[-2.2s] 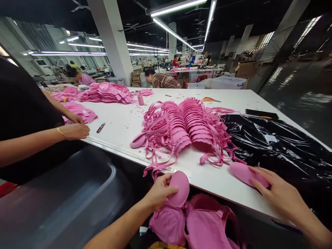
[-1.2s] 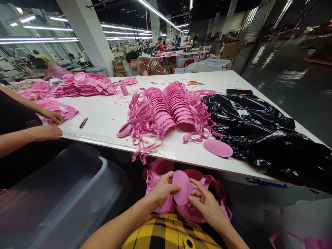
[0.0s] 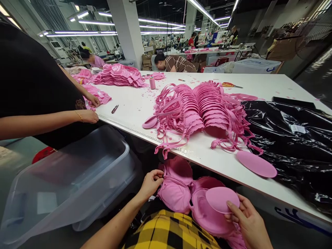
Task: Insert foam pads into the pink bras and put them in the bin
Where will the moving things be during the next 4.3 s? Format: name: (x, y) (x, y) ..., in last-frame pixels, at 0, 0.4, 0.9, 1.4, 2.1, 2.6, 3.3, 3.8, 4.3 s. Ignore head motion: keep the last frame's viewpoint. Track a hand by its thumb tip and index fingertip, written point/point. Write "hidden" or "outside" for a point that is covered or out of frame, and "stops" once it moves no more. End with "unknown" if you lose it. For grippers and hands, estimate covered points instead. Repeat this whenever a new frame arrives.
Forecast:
pink oval foam pad: (222, 199) (202, 192) (177, 179) (189, 192) (184, 189) (187, 190) (182, 195) (174, 194) (178, 194)
left hand: (164, 180)/(164, 175) (184, 198)/(186, 187) (178, 181)/(179, 178) (188, 192)/(190, 179) (187, 187)/(189, 177) (187, 190)/(190, 178) (184, 211)/(185, 187) (178, 195)/(184, 186) (183, 203)/(185, 185)
right hand: (226, 199)/(230, 194) (206, 192)/(210, 187) (330, 181)/outside (228, 203)/(224, 191) (300, 182)/(317, 176) unknown

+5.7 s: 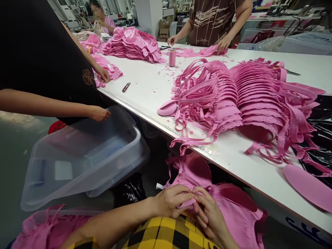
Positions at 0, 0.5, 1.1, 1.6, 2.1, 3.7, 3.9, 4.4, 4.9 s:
pink oval foam pad: (189, 202) (190, 195) (190, 192) (192, 203) (179, 209) hidden hidden hidden hidden
pink bra: (209, 185) (209, 185) (209, 185) (209, 185) (209, 185) (201, 176) (201, 177) (203, 178) (207, 179)
left hand: (191, 212)/(197, 203) (190, 201)/(195, 196) (189, 196)/(193, 187) (188, 206)/(196, 207) (186, 213)/(187, 214) (180, 155)/(182, 158) (180, 158)/(185, 162) (182, 165)/(186, 170) (186, 167)/(187, 172)
right hand: (193, 196)/(192, 195) (195, 192)/(193, 188) (195, 192)/(193, 189) (194, 199)/(190, 199) (189, 217)/(181, 212) (189, 162)/(185, 159) (190, 167)/(187, 167) (194, 169)/(190, 168) (192, 163)/(190, 167)

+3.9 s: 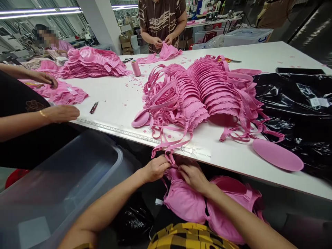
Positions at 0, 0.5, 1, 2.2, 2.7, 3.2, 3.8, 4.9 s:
pink oval foam pad: hidden hidden hidden hidden (160, 173) (156, 176) (150, 180) (169, 185)
pink bra: (193, 176) (194, 177) (198, 177) (197, 178) (196, 177) (178, 181) (190, 183) (190, 183)
left hand: (167, 165)/(173, 167) (171, 171)/(176, 175) (175, 173)/(177, 177) (176, 177)/(180, 179) (157, 169)/(157, 163) unknown
right hand: (180, 170)/(178, 171) (184, 172)/(181, 171) (180, 166)/(180, 170) (183, 173)/(182, 178) (187, 175)/(184, 176) (163, 178)/(163, 175) (161, 182)/(161, 173) (171, 186)/(170, 179)

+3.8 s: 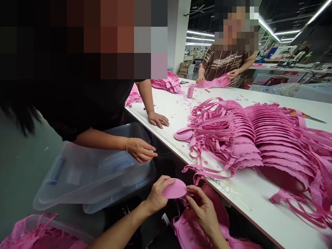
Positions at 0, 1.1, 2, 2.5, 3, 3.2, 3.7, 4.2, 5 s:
pink oval foam pad: (174, 189) (196, 204) (201, 224) (199, 219) (200, 206) (200, 202) (201, 193) (207, 199) hidden
pink bra: (213, 207) (213, 207) (213, 207) (213, 207) (224, 211) (225, 210) (228, 212) (231, 212) (240, 218)
left hand: (170, 191)/(176, 182) (199, 207)/(198, 200) (195, 219)/(201, 223) (198, 216)/(204, 222) (193, 189)/(199, 192) (193, 188)/(197, 190) (195, 196)/(197, 199) (199, 199)/(204, 203) (202, 195)/(208, 200)
right hand: (186, 197)/(186, 189) (200, 206)/(198, 200) (198, 225)/(193, 213) (206, 218)/(199, 218) (206, 197)/(202, 200) (204, 196)/(201, 200) (209, 199)/(206, 206) (215, 203)/(212, 207) (212, 200)/(207, 199)

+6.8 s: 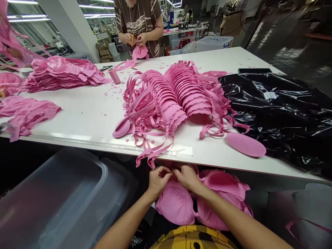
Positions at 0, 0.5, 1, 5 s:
pink bra: (193, 176) (194, 174) (193, 174) (193, 185)
left hand: (169, 172)/(170, 172) (171, 174)/(173, 174) (173, 172)/(173, 172) (174, 192)/(172, 188)
right hand: (173, 169)/(172, 173) (174, 168)/(173, 170) (176, 168)/(176, 173) (174, 194)/(175, 201)

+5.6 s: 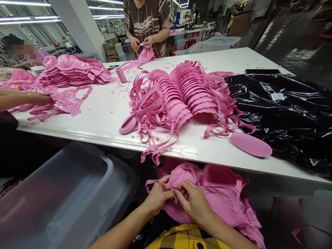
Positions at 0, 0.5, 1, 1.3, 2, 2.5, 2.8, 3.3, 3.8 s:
left hand: (181, 195)/(178, 179) (178, 193)/(178, 179) (180, 193)/(180, 178) (180, 189)/(177, 185) (179, 182)/(171, 190) (176, 183)/(169, 181) (172, 175)/(172, 178) (171, 174)/(169, 175) (166, 172)/(165, 169)
right hand: (178, 189)/(178, 195) (177, 195)/(175, 200) (196, 181)/(192, 173) (198, 172)/(198, 174) (194, 179)/(194, 177) (194, 185)/(187, 177) (192, 181)/(191, 174) (197, 171)/(198, 176) (245, 168)/(236, 163)

